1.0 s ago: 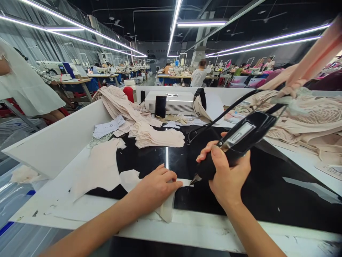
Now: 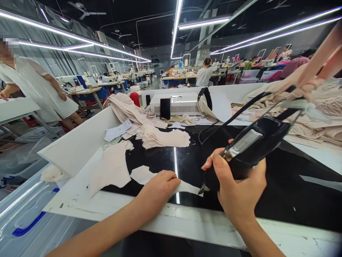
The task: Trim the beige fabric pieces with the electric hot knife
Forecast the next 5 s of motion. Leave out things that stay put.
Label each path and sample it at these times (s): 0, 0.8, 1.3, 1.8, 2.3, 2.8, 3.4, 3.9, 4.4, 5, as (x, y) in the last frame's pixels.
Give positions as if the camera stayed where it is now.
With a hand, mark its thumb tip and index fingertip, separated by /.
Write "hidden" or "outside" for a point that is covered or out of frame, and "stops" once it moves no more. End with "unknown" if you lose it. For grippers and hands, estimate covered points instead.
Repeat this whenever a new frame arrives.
black electric hot knife: (246, 151) (245, 155) (243, 142) (221, 139) (220, 140) (220, 140) (227, 143) (220, 140) (224, 144) (216, 140)
left hand: (169, 184)/(177, 189) (182, 205)/(182, 193) (192, 224)/(191, 194) (193, 227)/(193, 196) (193, 228)/(192, 196) (190, 224)/(191, 196) (190, 224)/(191, 196) (191, 224)/(192, 196) (186, 214)/(186, 194) (186, 216)/(185, 196)
right hand: (208, 150)/(228, 153) (207, 155)/(225, 156) (209, 144)/(227, 146) (195, 141)/(211, 142) (195, 143)/(209, 143) (195, 142)/(208, 143) (200, 145)/(214, 145) (194, 142)/(208, 143) (194, 148)/(211, 148) (191, 142)/(205, 143)

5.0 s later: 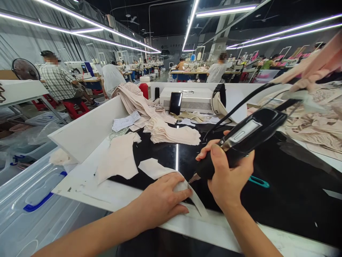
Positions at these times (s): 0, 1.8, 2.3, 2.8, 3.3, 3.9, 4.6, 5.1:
black electric hot knife: (239, 141) (259, 148) (260, 146) (258, 147) (258, 148) (253, 141) (239, 138) (235, 137)
beige fabric piece: (170, 174) (179, 178) (172, 171) (172, 169) (172, 169) (170, 169) (171, 170) (173, 172)
left hand: (191, 213)/(191, 194) (183, 176)/(174, 174) (181, 187)/(188, 192) (180, 188)/(192, 191) (177, 186)/(191, 190) (173, 187)/(191, 191) (174, 186)/(191, 191) (178, 191)/(193, 193)
right hand: (211, 140)/(223, 143) (225, 145)/(243, 140) (227, 146)/(237, 141) (222, 148)/(235, 142) (221, 149)/(235, 141) (220, 140)/(232, 138) (210, 139)/(223, 137) (206, 138)/(220, 135)

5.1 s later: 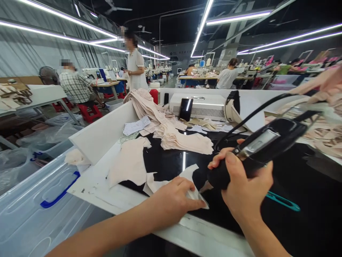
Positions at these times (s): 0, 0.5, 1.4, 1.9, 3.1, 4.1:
black electric hot knife: (258, 150) (257, 160) (261, 152) (250, 149) (268, 160) (263, 154)
beige fabric piece: (183, 180) (186, 189) (188, 201) (187, 201) (177, 211) (182, 214)
left hand: (189, 201)/(204, 206) (202, 208)/(196, 203) (190, 204)/(195, 200) (190, 203)/(195, 200) (173, 182)/(193, 195) (177, 188)/(197, 201)
right hand: (224, 148)/(238, 146) (225, 155)/(244, 151) (226, 152)/(237, 152) (220, 147)/(233, 149) (226, 159)/(241, 158) (225, 150)/(243, 148)

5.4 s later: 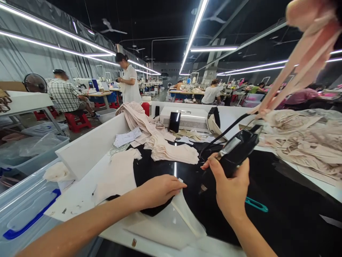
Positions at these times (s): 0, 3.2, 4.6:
black electric hot knife: (233, 153) (263, 144) (263, 144)
beige fabric piece: (170, 221) (175, 149) (173, 153)
beige fabric piece: (118, 174) (118, 174) (111, 177)
left hand: (177, 192)/(187, 190) (164, 131)/(160, 133) (135, 170)/(133, 169)

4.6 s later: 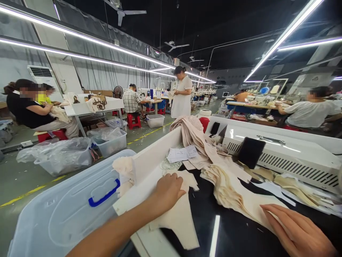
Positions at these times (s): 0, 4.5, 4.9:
beige fabric piece: (177, 211) outside outside
left hand: (182, 192)/(180, 191) outside outside

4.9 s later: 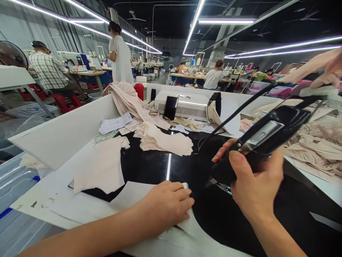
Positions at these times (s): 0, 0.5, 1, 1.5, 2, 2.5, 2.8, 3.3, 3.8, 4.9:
black electric hot knife: (259, 141) (242, 143) (237, 144) (237, 143) (236, 143) (234, 144) (229, 145) (270, 163) (267, 171) (268, 171)
beige fabric piece: (171, 228) (170, 229) (169, 228) (168, 228) (168, 228) (167, 228) (167, 229) (141, 192) (140, 189) (139, 187)
left hand: (190, 215)/(189, 204) (192, 219)/(189, 198) (189, 218)/(188, 198) (190, 219)/(187, 199) (191, 218)/(188, 199) (190, 217)/(186, 199) (189, 218)/(186, 199) (176, 203)/(178, 197) (187, 224)/(185, 209) (187, 223)/(187, 207)
right hand: (221, 146)/(241, 143) (212, 146)/(218, 140) (209, 147)/(216, 138) (208, 145)/(217, 138) (207, 145)/(217, 137) (206, 148)/(214, 138) (202, 147)/(211, 138) (233, 167)/(238, 153) (231, 178)/(235, 160) (230, 177)/(236, 159)

